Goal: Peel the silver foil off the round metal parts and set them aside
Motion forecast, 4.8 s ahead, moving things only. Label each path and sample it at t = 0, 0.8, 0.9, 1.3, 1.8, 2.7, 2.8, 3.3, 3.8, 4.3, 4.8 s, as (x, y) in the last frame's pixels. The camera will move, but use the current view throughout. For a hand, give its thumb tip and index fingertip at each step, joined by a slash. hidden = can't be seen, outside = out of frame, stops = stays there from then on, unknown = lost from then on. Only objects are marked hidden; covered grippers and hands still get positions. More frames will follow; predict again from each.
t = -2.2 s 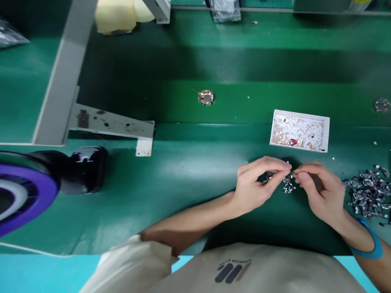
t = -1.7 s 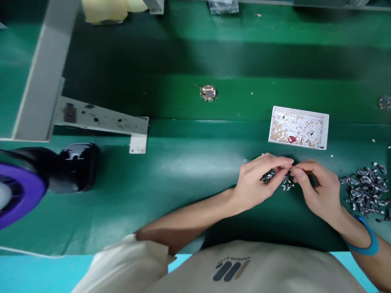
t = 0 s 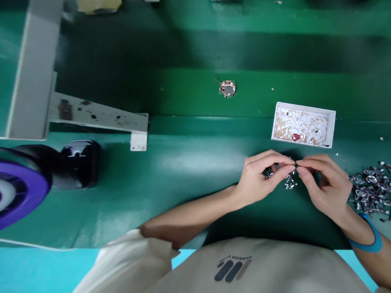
round copper-rimmed metal part: (228, 89) (228, 89) (239, 91) (258, 132) (278, 169) (280, 172) (281, 172) (282, 177) (279, 171) (275, 175) (275, 179)
small dark foil-covered component: hidden hidden hidden hidden hidden hidden hidden hidden hidden (306, 169) (299, 174)
left hand: (295, 169)/(296, 166) (244, 102)/(240, 103) (240, 87)/(227, 88) (262, 125)/(254, 123) (284, 170)/(295, 162) (287, 175)/(298, 166) (287, 175)/(298, 167) (293, 177)/(296, 176) (289, 171)/(293, 168) (295, 176)/(298, 172) (295, 179)/(298, 178)
right hand: (299, 168)/(297, 165) (297, 173)/(297, 176) (297, 173)/(297, 176) (301, 172)/(301, 175) (294, 171)/(288, 173) (292, 169)/(295, 171) (292, 169)/(296, 169) (325, 182)/(319, 173) (348, 176)/(352, 174) (312, 174)/(317, 169) (300, 177)/(300, 176)

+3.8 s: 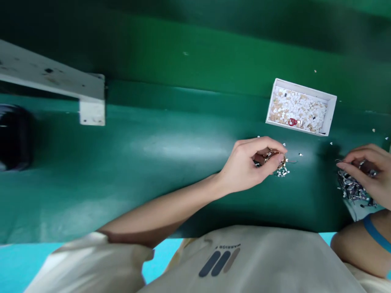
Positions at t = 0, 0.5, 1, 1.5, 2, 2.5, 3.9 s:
round copper-rimmed metal part: (272, 156) (267, 161) (267, 165) (268, 166) (270, 170) (284, 167) (287, 160)
small dark foil-covered component: hidden (300, 156) (293, 162) (297, 165) (302, 169) (307, 172) (294, 152)
left hand: (283, 158)/(286, 155) (288, 163)/(291, 159) (288, 167)/(291, 166) (288, 169)/(288, 169) (280, 175)/(282, 177) (285, 170)/(295, 155) (289, 169)/(299, 155)
right hand: (339, 165)/(341, 164) (305, 162)/(312, 157) (292, 165)/(293, 164) (292, 168)/(287, 166) (288, 171)/(285, 173) (297, 174)/(303, 174) (293, 161)/(293, 157)

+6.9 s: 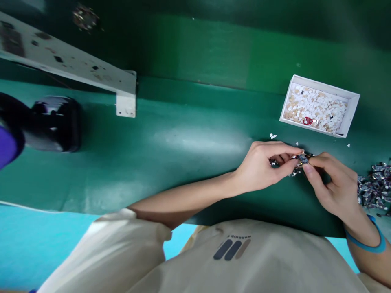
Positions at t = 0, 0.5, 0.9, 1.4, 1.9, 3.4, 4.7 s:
left hand: (298, 163)/(305, 155) (301, 165)/(308, 156) (303, 167)/(309, 157) (304, 171)/(307, 160) (300, 159)/(292, 157) (295, 164)/(304, 156) (295, 164)/(303, 157)
right hand: (305, 168)/(305, 169) (304, 162)/(311, 174) (306, 162)/(313, 176) (303, 164)/(307, 162) (312, 158)/(306, 156) (303, 165)/(297, 157) (300, 165)/(300, 159)

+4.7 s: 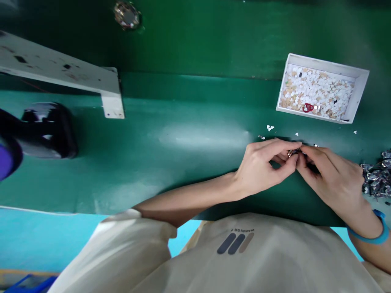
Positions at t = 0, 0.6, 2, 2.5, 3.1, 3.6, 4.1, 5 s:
round copper-rimmed metal part: (294, 153) (296, 154) (294, 158) (298, 159) (266, 92) (237, 8) stops
round copper-rimmed metal part: (127, 15) (127, 15) (127, 15) (127, 15) (127, 15) (127, 15) (196, 22) (300, 161)
left hand: (296, 157)/(305, 149) (296, 158)/(304, 149) (296, 162)/(302, 155) (301, 163)/(306, 155) (265, 87)/(254, 72) outside (191, 19)/(184, 17) (304, 159)/(312, 158)
right hand: (302, 157)/(302, 150) (305, 158)/(302, 153) (304, 163)/(296, 154) (305, 159)/(303, 155) (310, 155)/(302, 152) (306, 157)/(306, 158) (307, 160)/(301, 158) (314, 154)/(306, 152)

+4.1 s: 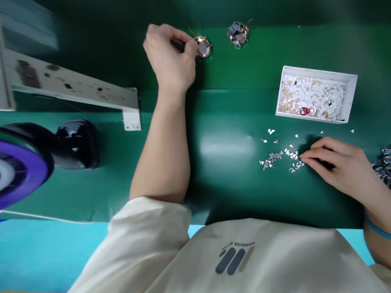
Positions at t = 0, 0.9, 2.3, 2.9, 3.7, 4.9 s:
round copper-rimmed metal part: (202, 47) (300, 160) (298, 149) (303, 150) stops
left hand: (197, 44)/(191, 43) (303, 158)/(311, 157) (305, 155)/(310, 142) (305, 152)/(306, 141) (301, 158)/(306, 142) (304, 151)/(309, 137)
right hand: (308, 159)/(302, 158) (313, 153)/(305, 151) (309, 154)/(303, 147) (320, 147)/(321, 139) (307, 153)/(299, 153) (384, 140)/outside

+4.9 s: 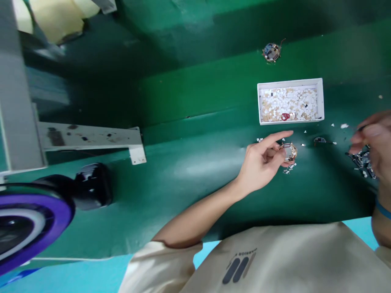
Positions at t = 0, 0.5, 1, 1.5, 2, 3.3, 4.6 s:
round copper-rimmed metal part: (288, 151) (278, 154) (278, 156) (280, 164) (280, 165) (282, 166) (293, 155)
left hand: (291, 151)/(293, 137) (295, 152)/(295, 151) (296, 152)/(299, 151) (305, 168)/(297, 167) (303, 167)/(300, 162) (306, 168)/(301, 162) (296, 156)/(292, 149)
right hand: (353, 128)/(367, 129) (302, 153)/(297, 145) (302, 152)/(298, 151) (301, 157)/(299, 160) (301, 159)/(304, 164) (301, 160)/(302, 164) (300, 155)/(302, 158)

